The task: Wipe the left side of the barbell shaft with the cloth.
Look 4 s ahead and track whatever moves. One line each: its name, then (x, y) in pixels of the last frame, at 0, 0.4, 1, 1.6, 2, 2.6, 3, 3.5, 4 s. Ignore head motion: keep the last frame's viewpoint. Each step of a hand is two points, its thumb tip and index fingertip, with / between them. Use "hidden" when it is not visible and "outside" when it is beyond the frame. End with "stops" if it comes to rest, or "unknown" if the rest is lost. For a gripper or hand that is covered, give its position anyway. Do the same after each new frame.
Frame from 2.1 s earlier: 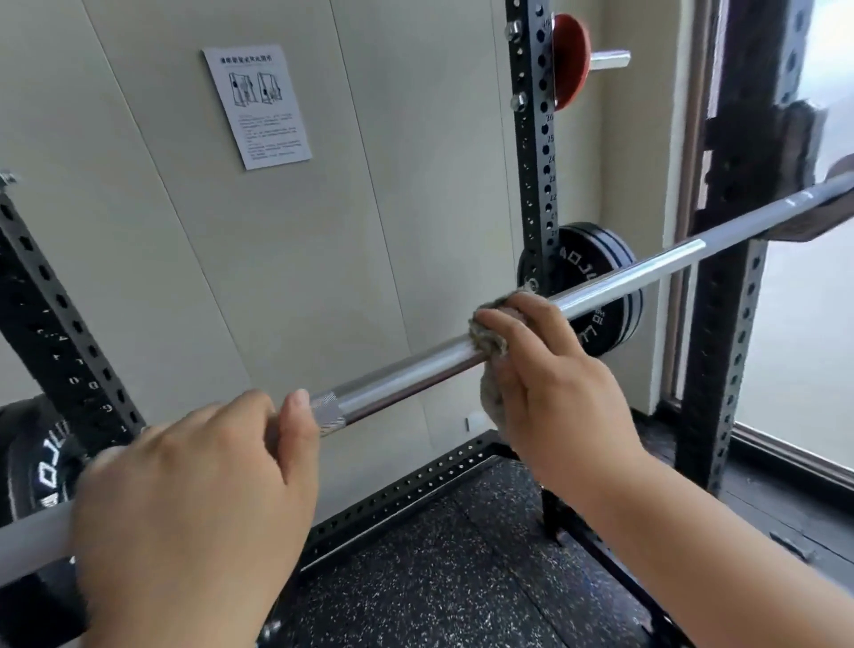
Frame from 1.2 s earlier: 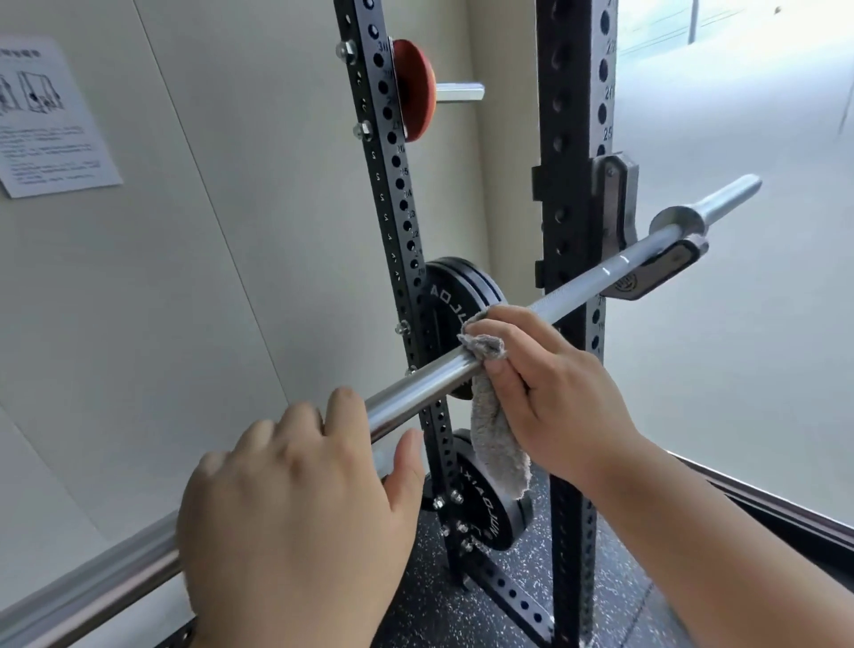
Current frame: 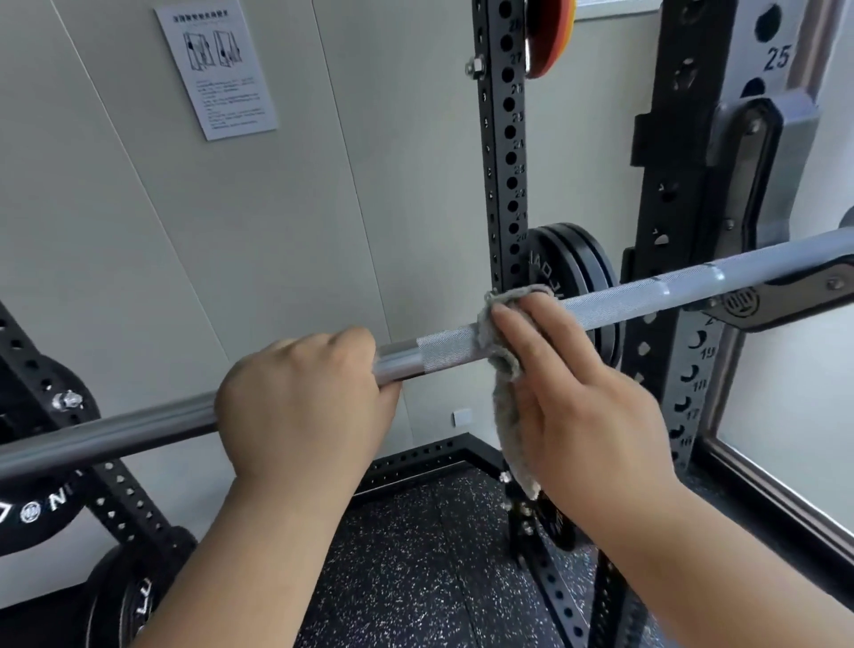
grey cloth: (506, 374) (474, 392) (453, 364) (467, 395) (471, 414) (478, 360) (501, 347) (434, 389) (452, 414)
left hand: (378, 383)/(344, 396) (371, 394)/(343, 400) (403, 380)/(358, 372) (438, 348)/(354, 373) (412, 376)/(361, 372) (414, 369)/(367, 371) (414, 364)/(363, 375) (426, 351)/(362, 362) (404, 371)/(367, 364)
right hand: (507, 365)/(497, 310) (482, 382)/(465, 319) (462, 380)/(451, 322) (480, 374)/(459, 319) (478, 360)/(461, 312) (488, 355)/(485, 312) (510, 348)/(506, 304) (445, 380)/(434, 326) (455, 412)/(453, 326)

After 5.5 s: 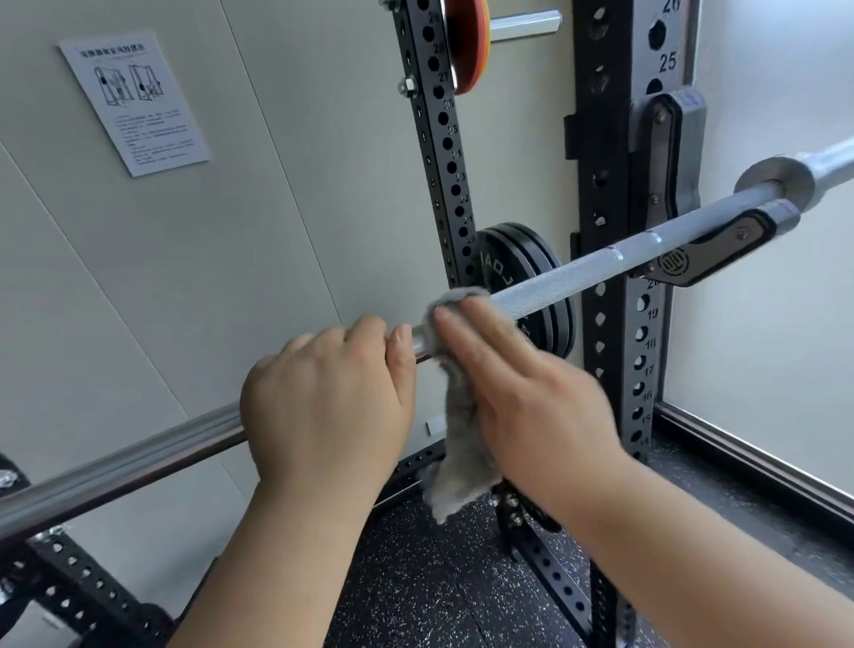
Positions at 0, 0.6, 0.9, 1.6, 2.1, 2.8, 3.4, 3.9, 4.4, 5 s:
grey cloth: (460, 408) (462, 330) (494, 345) (494, 391) (483, 336) (510, 373) (497, 338) (532, 361) (534, 303) (554, 299)
silver barbell: (420, 342) (432, 334) (438, 334) (425, 341) (429, 338) (459, 327) (467, 323) (472, 321) (473, 327) (486, 317)
left hand: (387, 326)/(365, 375) (398, 317)/(362, 381) (394, 304)/(354, 371) (420, 374)/(365, 352) (359, 375)/(373, 373) (434, 383)/(405, 336) (413, 370)/(419, 356) (432, 351)/(420, 357) (440, 368)/(438, 349) (448, 344)/(440, 355)
right hand: (461, 363)/(444, 311) (467, 342)/(452, 296) (508, 316)/(491, 279) (503, 320)/(480, 284) (493, 322)/(478, 282) (516, 331)/(505, 275) (510, 348)/(491, 293) (545, 321)/(530, 272) (559, 322)/(534, 271) (563, 314)/(546, 265)

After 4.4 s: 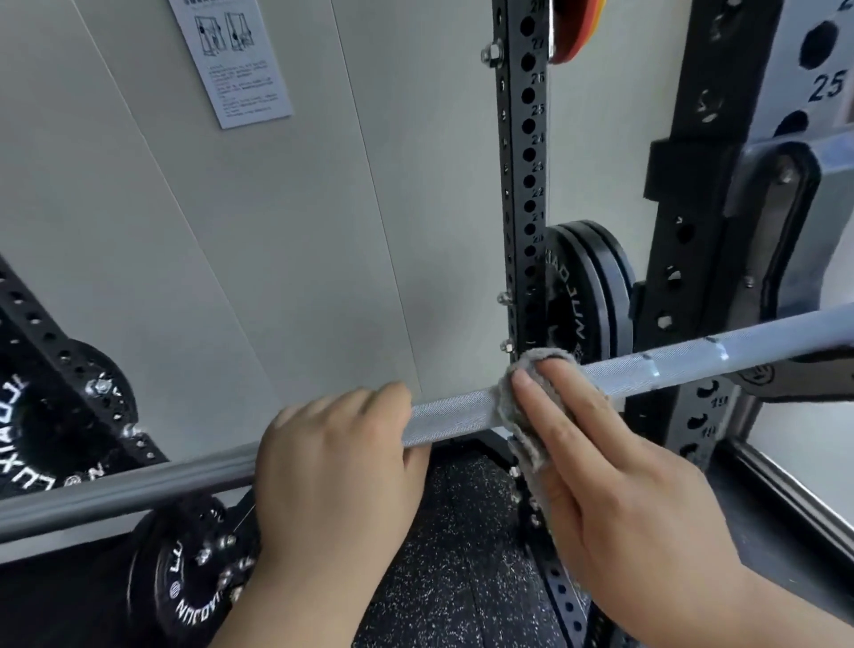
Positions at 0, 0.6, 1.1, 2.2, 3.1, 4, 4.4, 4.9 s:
grey cloth: (518, 414) (545, 414) (506, 414) (525, 411) (561, 447) (618, 387) (624, 410) (573, 452)
silver barbell: (443, 420) (459, 414) (480, 399) (483, 396) (504, 395) (554, 383) (559, 385) (541, 392)
left hand: (401, 452)/(383, 452) (413, 430)/(384, 458) (449, 425)/(442, 409) (423, 393)/(427, 400) (435, 442)/(448, 442) (487, 399)/(482, 392) (551, 394)/(484, 393) (562, 398)/(500, 416)
right hand: (542, 444)/(526, 375) (553, 434)/(544, 371) (529, 453)/(506, 379) (543, 450)/(525, 373) (570, 436)/(566, 361) (618, 419)/(632, 347) (633, 415)/(625, 346) (595, 430)/(578, 364)

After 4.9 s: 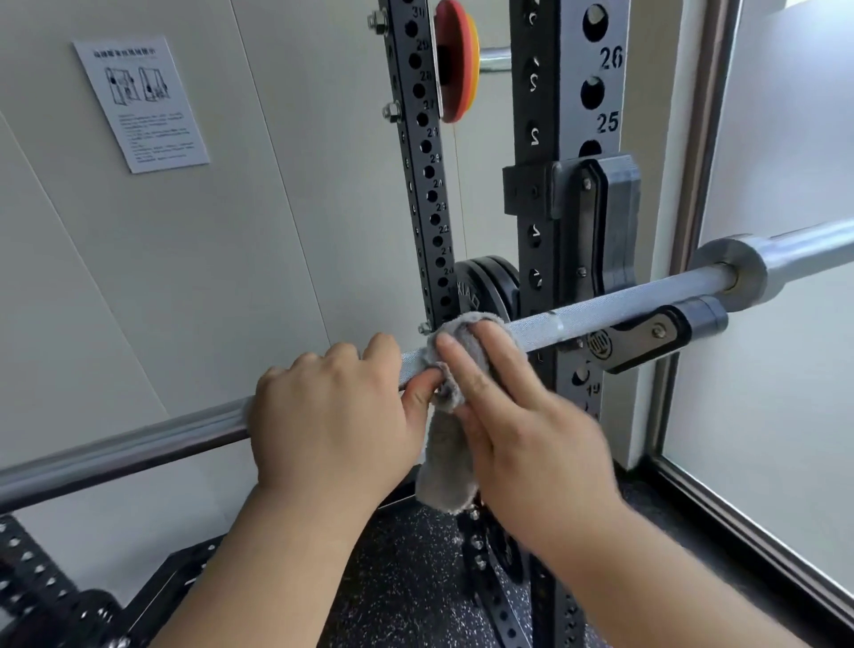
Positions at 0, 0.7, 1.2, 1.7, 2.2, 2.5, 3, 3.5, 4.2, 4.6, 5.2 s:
grey cloth: (446, 421) (459, 393) (492, 426) (541, 375) (486, 365) (534, 336) (493, 395) (551, 393) (554, 385) (558, 358) (546, 398)
silver barbell: (412, 366) (424, 366) (438, 358) (451, 354) (455, 358) (477, 347) (459, 348) (493, 347) (500, 343) (501, 339) (507, 340)
left hand: (430, 368)/(378, 394) (432, 375)/(383, 378) (458, 361)/(383, 397) (475, 351)/(383, 387) (446, 391)/(406, 383) (477, 367)/(412, 386) (490, 324)/(417, 367) (476, 400)/(431, 345) (481, 379)/(444, 372) (528, 340)/(440, 364) (517, 340)/(458, 369)
right hand: (463, 398)/(445, 340) (474, 391)/(457, 340) (502, 373)/(488, 323) (556, 349)/(547, 303) (497, 388)/(481, 331) (540, 354)/(528, 307) (511, 379)/(500, 322) (569, 357)/(563, 304) (570, 356)/(575, 296) (570, 356)/(583, 296) (562, 370)/(561, 302)

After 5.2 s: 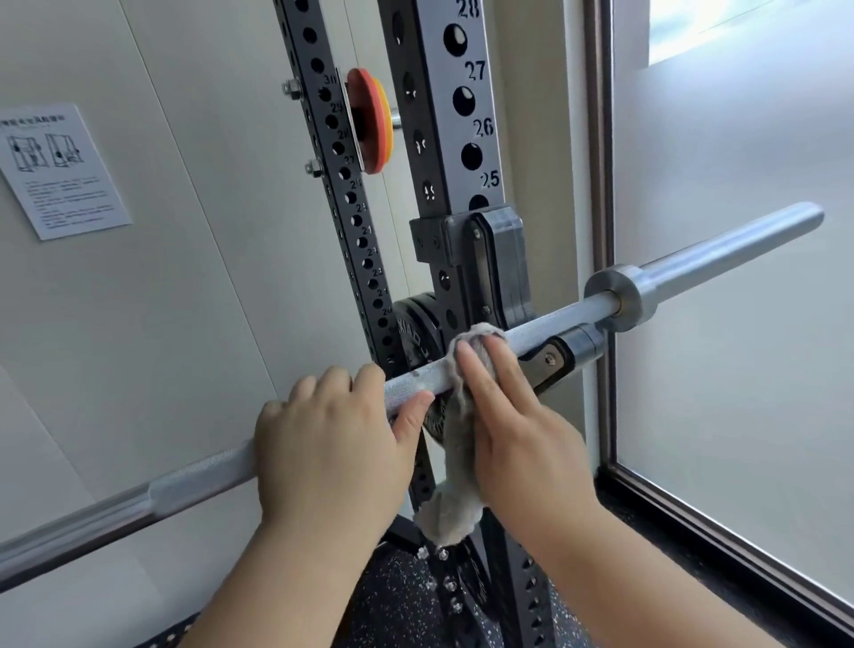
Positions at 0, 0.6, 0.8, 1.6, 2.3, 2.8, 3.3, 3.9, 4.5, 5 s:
grey cloth: (459, 434) (456, 378) (492, 347) (495, 335) (634, 376) (617, 365) (603, 356) (574, 336) (598, 309) (573, 336)
silver barbell: (414, 385) (416, 379) (453, 368) (442, 371) (489, 353) (494, 352) (518, 342) (525, 340) (540, 331) (536, 333)
left hand: (421, 385)/(373, 417) (421, 356)/(379, 409) (422, 358)/(380, 408) (416, 359)/(384, 410) (436, 345)/(405, 410) (421, 340)/(419, 405) (464, 319)/(460, 382) (465, 306)/(454, 365) (493, 315)/(482, 370) (497, 316)/(483, 363)
right hand: (472, 405)/(464, 342) (494, 460)/(471, 364) (527, 379)/(504, 298) (491, 414)/(495, 316) (601, 315)/(521, 295) unknown

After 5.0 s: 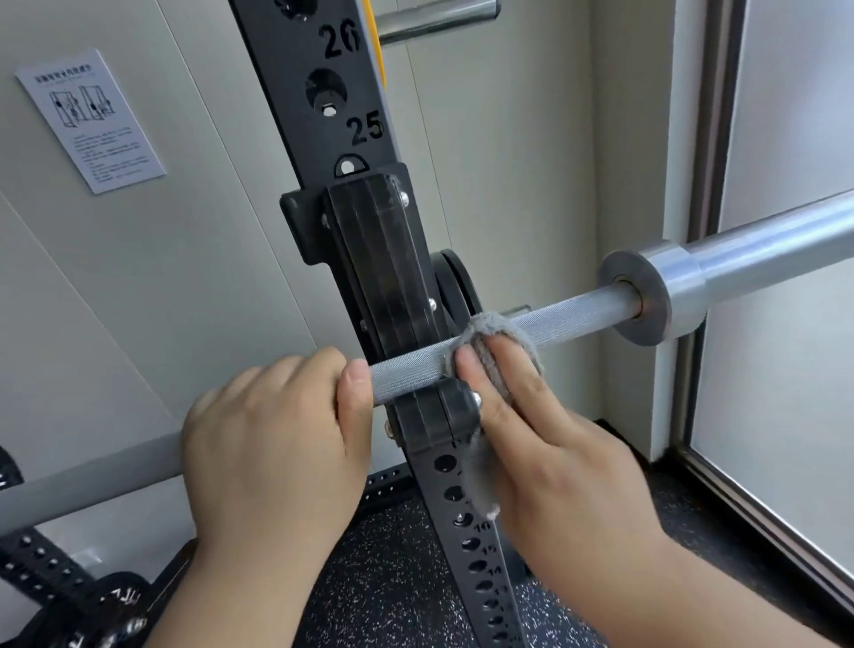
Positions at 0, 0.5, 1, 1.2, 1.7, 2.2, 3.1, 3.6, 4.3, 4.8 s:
grey cloth: (486, 374) (546, 408) (503, 342) (505, 419) (568, 326) (489, 352) (513, 440) (567, 336) (578, 369) (517, 370)
silver barbell: (411, 373) (438, 362) (428, 365) (427, 366) (453, 358) (413, 370) (425, 364) (462, 356) (475, 355) (451, 356)
left hand: (336, 352)/(320, 413) (341, 365)/(325, 419) (341, 353)/(317, 426) (342, 354)/(317, 424) (343, 362)/(323, 427) (344, 352)/(315, 427) (372, 397)/(342, 401) (358, 363)/(330, 423) (367, 342)/(330, 420) (342, 376)/(306, 395)
right hand: (511, 438)/(463, 354) (580, 391)/(532, 312) (514, 420)/(485, 317) (539, 422)/(500, 321) (570, 399)/(552, 294) (492, 430)/(463, 333) (533, 395)/(512, 310) (574, 362)/(582, 281) (594, 363)/(600, 286) (524, 410)/(524, 323)

